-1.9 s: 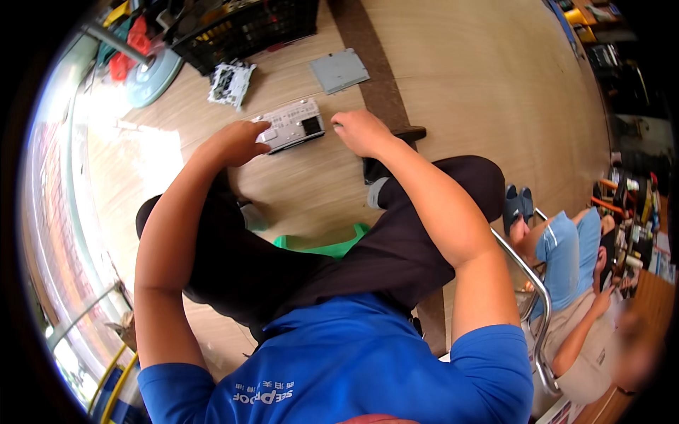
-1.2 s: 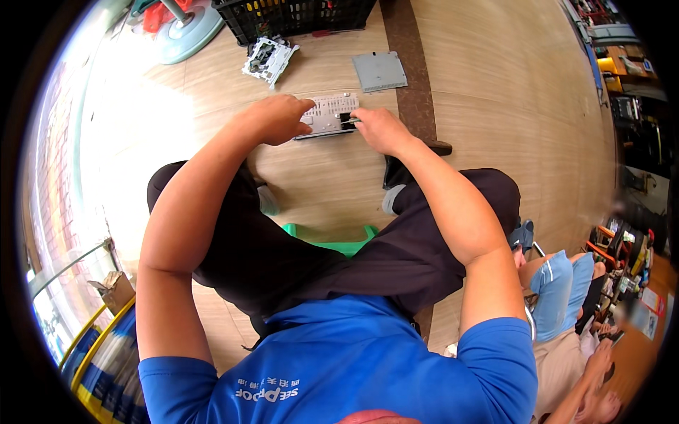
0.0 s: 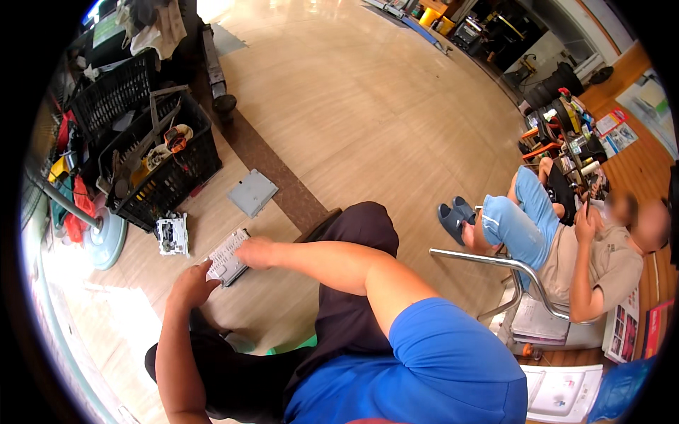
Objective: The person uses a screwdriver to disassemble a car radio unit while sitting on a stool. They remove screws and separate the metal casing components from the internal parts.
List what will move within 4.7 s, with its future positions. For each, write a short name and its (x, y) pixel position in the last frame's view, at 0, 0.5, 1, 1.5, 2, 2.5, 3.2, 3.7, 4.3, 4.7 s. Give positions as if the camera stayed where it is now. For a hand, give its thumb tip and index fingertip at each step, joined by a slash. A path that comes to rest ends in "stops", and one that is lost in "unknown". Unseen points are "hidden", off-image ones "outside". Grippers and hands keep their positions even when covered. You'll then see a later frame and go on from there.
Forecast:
left hand: (217, 283)/(209, 261) (216, 282)/(209, 260) (217, 282)/(211, 261) (223, 285)/(215, 269) (218, 281)/(210, 262) (220, 280)/(214, 262) (215, 290)/(207, 267) (212, 286)/(210, 264) (230, 275)/(227, 267) (228, 256)/(229, 251)
right hand: (249, 259)/(249, 259) (248, 258)/(249, 257) (243, 264)/(248, 258) (249, 262)/(254, 259) (244, 250)/(251, 245) (244, 255)/(249, 249) (240, 262)/(244, 261) (238, 266)/(241, 262) (240, 268)/(244, 264) (243, 260)/(250, 255)

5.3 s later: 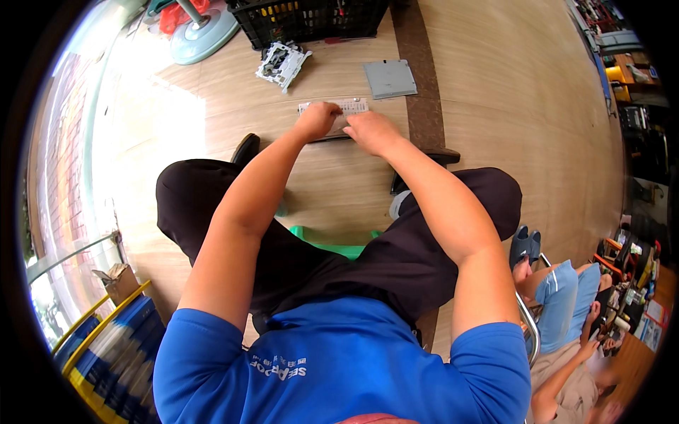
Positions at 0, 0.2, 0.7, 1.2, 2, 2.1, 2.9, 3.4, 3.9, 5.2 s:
green-handled screwdriver: hidden (346, 125) (343, 123) (312, 105) (306, 103) (305, 103) hidden hidden hidden hidden
left hand: (334, 114)/(339, 111) (302, 86)/(307, 83) (295, 113)/(294, 110) (297, 113)/(299, 104) (302, 112)/(303, 105) (301, 112)/(301, 104) (303, 106)/(302, 107) (296, 108)/(298, 107) (302, 110)/(300, 110) (298, 109)/(295, 106)
right hand: (347, 130)/(355, 127) (347, 131)/(355, 129) (345, 128)/(351, 125) (316, 107)/(319, 104) (311, 106)/(313, 101) (309, 105)/(313, 101) (299, 109)/(300, 109) (300, 111)/(299, 109) (298, 107)/(300, 107) (293, 106)/(296, 107)

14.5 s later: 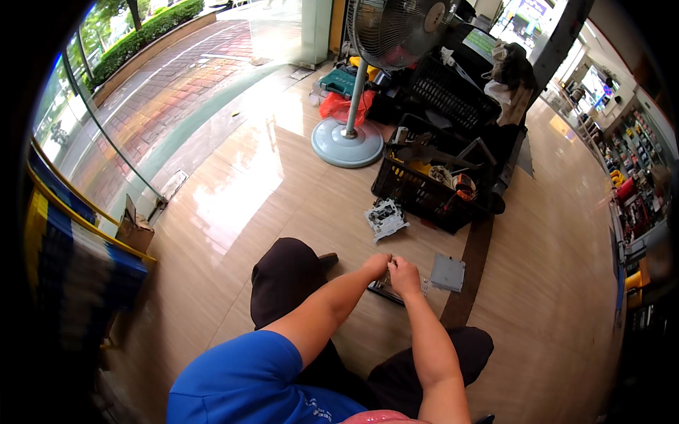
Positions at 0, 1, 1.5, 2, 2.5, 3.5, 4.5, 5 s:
left hand: (389, 266)/(389, 262) (385, 261)/(383, 257) (385, 260)/(383, 257) (378, 254)/(377, 251) (423, 244)/(421, 247) (459, 272)/(458, 276) (451, 272)/(449, 277) (449, 283)/(444, 287)
right hand: (391, 262)/(393, 260) (391, 259)/(391, 259) (396, 260)/(399, 261) (420, 261)/(422, 266) (459, 272)/(450, 273) (464, 280)/(465, 276) (457, 278)/(457, 274) (453, 284)/(453, 282)

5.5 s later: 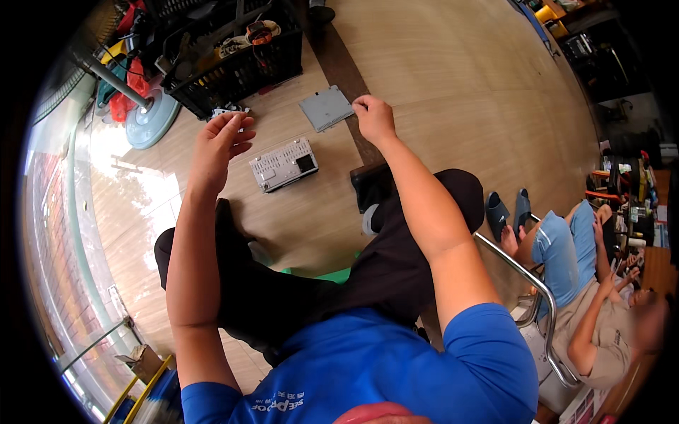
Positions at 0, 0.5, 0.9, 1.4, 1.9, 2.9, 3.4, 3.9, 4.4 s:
green-handled screwdriver: (348, 106) (365, 138) (371, 142) (347, 126) (336, 122) (293, 163) (295, 146) (308, 141) (306, 144)
left hand: (236, 117)/(246, 116) (228, 118)/(239, 114) (217, 126)/(230, 121) (237, 140)/(242, 136) (231, 148)/(235, 143) (223, 151)/(224, 148) (228, 149)/(228, 147) (234, 147)/(233, 144) (236, 148)/(234, 147)
right hand: (355, 103)/(356, 102) (352, 109)/(349, 113) (355, 114)/(354, 118) (346, 127)/(348, 125) (337, 119)/(337, 117) (293, 156)/(298, 153) (300, 149)/(299, 140) (307, 147)/(309, 138) (304, 149)/(305, 141)

